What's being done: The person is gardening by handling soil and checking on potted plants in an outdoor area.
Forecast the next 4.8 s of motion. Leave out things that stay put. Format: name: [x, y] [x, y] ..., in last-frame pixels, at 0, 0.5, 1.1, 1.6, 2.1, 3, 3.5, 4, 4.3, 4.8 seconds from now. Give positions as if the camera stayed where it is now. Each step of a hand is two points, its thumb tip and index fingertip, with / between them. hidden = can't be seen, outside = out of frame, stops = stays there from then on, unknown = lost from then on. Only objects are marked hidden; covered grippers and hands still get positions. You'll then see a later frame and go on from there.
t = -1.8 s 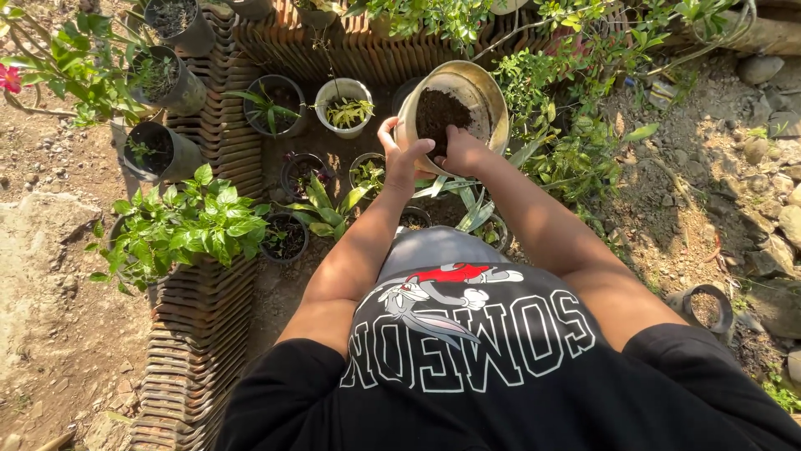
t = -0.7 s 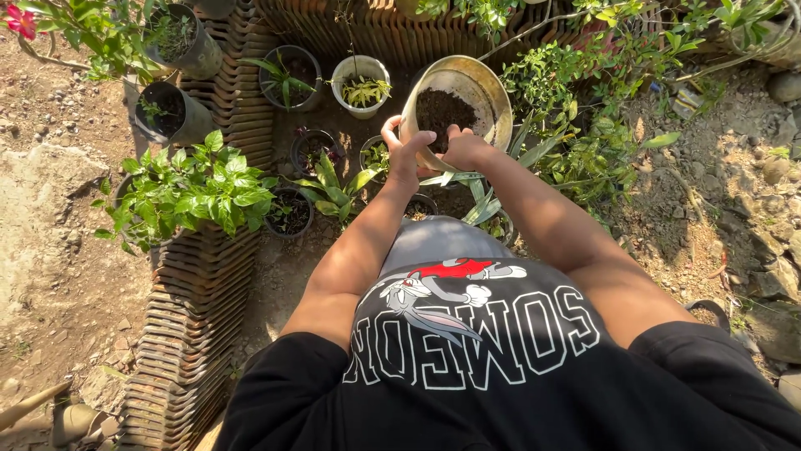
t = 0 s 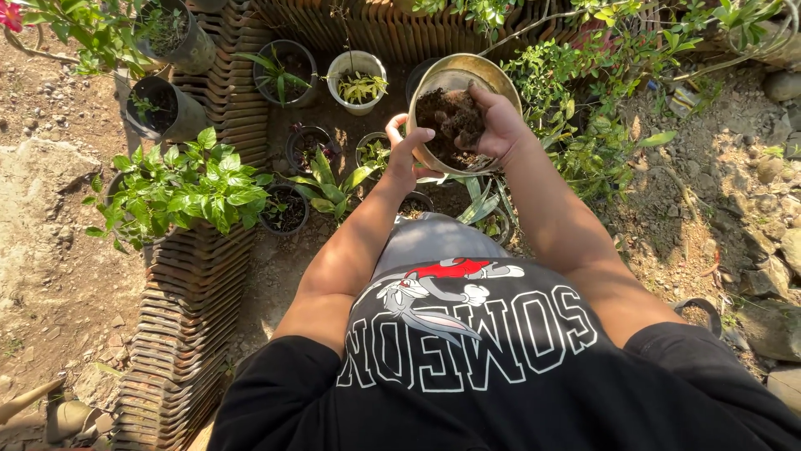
cream plastic bucket of soil: [464, 114] [472, 116] [470, 115] [448, 126] [438, 113] [408, 83] [394, 74] [394, 79] [406, 84] [408, 106]
left hand: [430, 133]/[408, 116] [436, 135]/[415, 116] [434, 135]/[411, 115] [416, 137]/[394, 127] [405, 128]/[388, 123] [379, 102]/[360, 102] [365, 94]/[348, 96] [366, 99]/[347, 101] [378, 105]/[359, 104] [383, 125]/[359, 122]
right hand: [472, 84]/[450, 94] [456, 94]/[451, 100] [444, 127]/[464, 119] [428, 176]/[432, 153] [417, 116]/[410, 127] [475, 31]/[453, 44] unknown

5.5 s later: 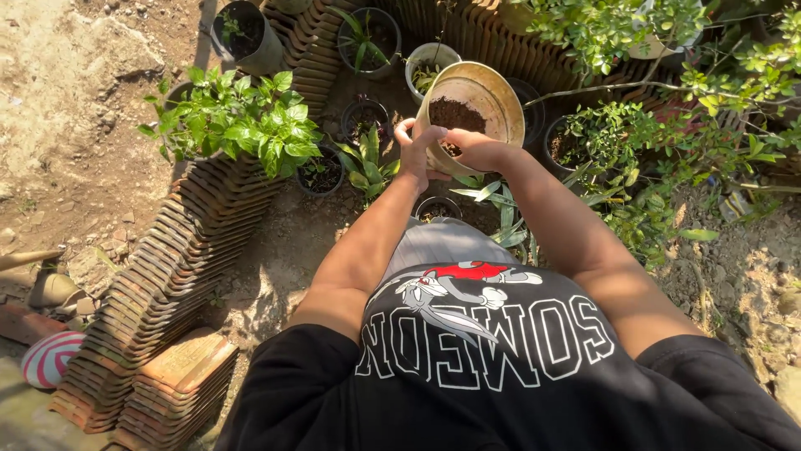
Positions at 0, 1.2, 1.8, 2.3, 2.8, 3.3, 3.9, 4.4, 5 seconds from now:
cream plastic bucket of soil: [469, 118] [397, 179] [388, 123] [271, 18] [242, 6] [274, 45] [217, 21] [192, 25] [240, 46]
left hand: [440, 130]/[415, 123] [375, 201]/[351, 193] [359, 142]/[343, 138] [235, 32]/[228, 29] [201, 13]/[203, 19] [243, 47]/[239, 47] [187, 30]/[184, 37] [162, 29]/[156, 43] [207, 48]/[205, 51]
right hand: [440, 167]/[433, 141] [394, 163]/[393, 171] [400, 98]/[399, 107] [355, 30]/[349, 40] outside/[373, 20] [273, 99]/[291, 79] [234, 59]/[236, 61] [273, 36]/[275, 36] [236, 96]/[240, 70]

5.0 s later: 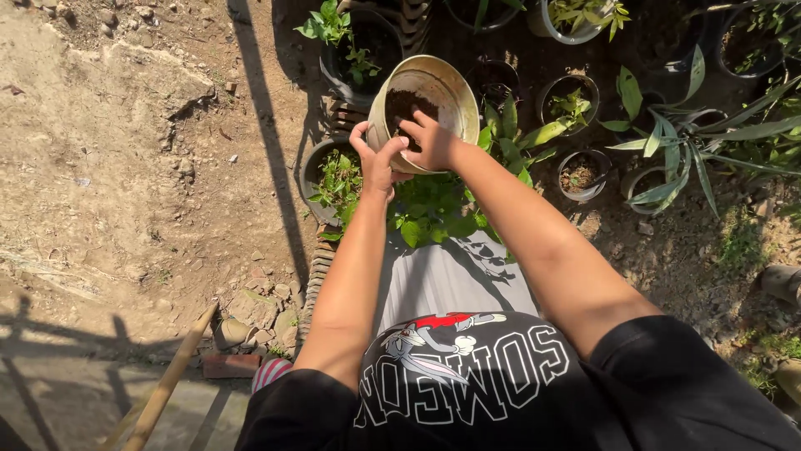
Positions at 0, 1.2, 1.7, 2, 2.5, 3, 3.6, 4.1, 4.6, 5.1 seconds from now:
cream plastic bucket of soil: [423, 113] [410, 124] [387, 125] [399, 130] [468, 142] [546, 159] [644, 199] [634, 204] [564, 172] [545, 161]
left hand: [399, 140]/[368, 124] [387, 145]/[363, 138] [368, 146]/[342, 146] [382, 150]/[356, 145] [446, 160]/[412, 140] [529, 182]/[483, 151] [628, 226]/[559, 193] [621, 239]/[550, 204] [544, 212]/[474, 178] [521, 185]/[468, 152]
right hand: [404, 157]/[398, 122] [395, 162]/[395, 169] [403, 46]/[396, 39] [407, 125]/[416, 119] [446, 176]/[459, 156] [497, 196]/[490, 188] [730, 144]/[722, 138] [722, 124]/[708, 126] [643, 112]/[637, 97] [497, 181]/[496, 138]

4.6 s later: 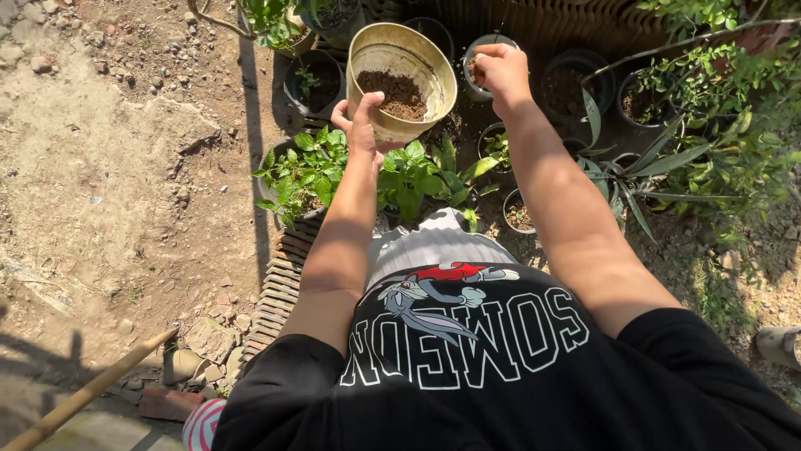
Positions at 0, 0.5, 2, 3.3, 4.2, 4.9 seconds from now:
cream plastic bucket of soil: [402, 81] [398, 87] [477, 122] [685, 297] [713, 240] [692, 258]
left hand: [378, 96]/[348, 100] [374, 95]/[350, 91] [441, 125]/[431, 100] [667, 293]/[642, 250] [700, 246]/[664, 219] [684, 267]/[638, 244]
right hand: [474, 63]/[470, 54] [392, 138]/[394, 111] [442, 148]/[449, 139] [638, 281]/[623, 275] [736, 273]/[727, 264] [714, 273]/[717, 268]

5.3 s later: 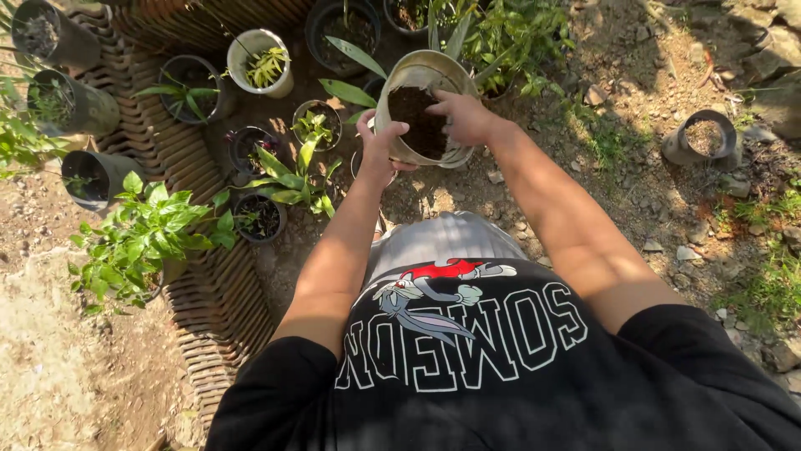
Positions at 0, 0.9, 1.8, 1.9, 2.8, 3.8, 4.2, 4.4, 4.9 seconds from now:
cream plastic bucket of soil: [428, 108] [428, 89] [417, 95] [419, 93] outside outside outside outside [507, 5]
left hand: [401, 127]/[376, 112] [396, 118]/[369, 84] [392, 104]/[369, 84] [390, 101]/[370, 83] outside outside [516, 16]/outside [487, 24]/[448, 3] [486, 42]/[441, 4]
right hand: [445, 130]/[424, 103] [436, 100]/[434, 77] [392, 129]/[386, 123] [393, 115]/[386, 117] outside [541, 30]/outside [501, 13]/[497, 8] [485, 35]/[460, 22] [481, 58]/outside

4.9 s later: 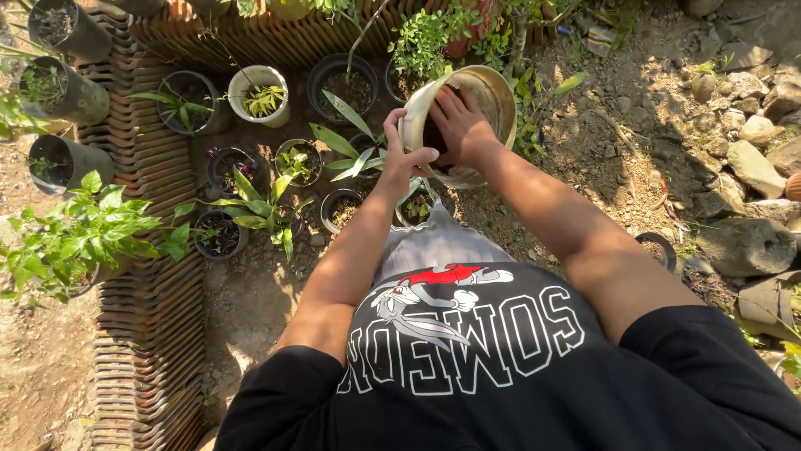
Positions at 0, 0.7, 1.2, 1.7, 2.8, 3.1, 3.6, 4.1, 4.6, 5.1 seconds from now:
cream plastic bucket of soil: [458, 125] [469, 111] [480, 115] [485, 98] [496, 105] [488, 99] [492, 115] [490, 105] [482, 104] [479, 104]
left hand: [433, 152]/[404, 108] [432, 144]/[410, 111] [446, 149]/[424, 108] [449, 136]/[422, 83] [457, 139]/[439, 89] [449, 133]/[431, 90] [458, 146]/[437, 99] [458, 142]/[432, 92] [446, 132]/[426, 95] [441, 133]/[424, 96]
right hand: [437, 157]/[427, 95] [454, 152]/[436, 94] [449, 122]/[446, 99] [454, 87]/[452, 65] [453, 109]/[466, 65] [486, 85]/[478, 71] [473, 142]/[454, 98] [467, 102]/[454, 82] [470, 90]/[468, 66] [473, 87]/[483, 89]

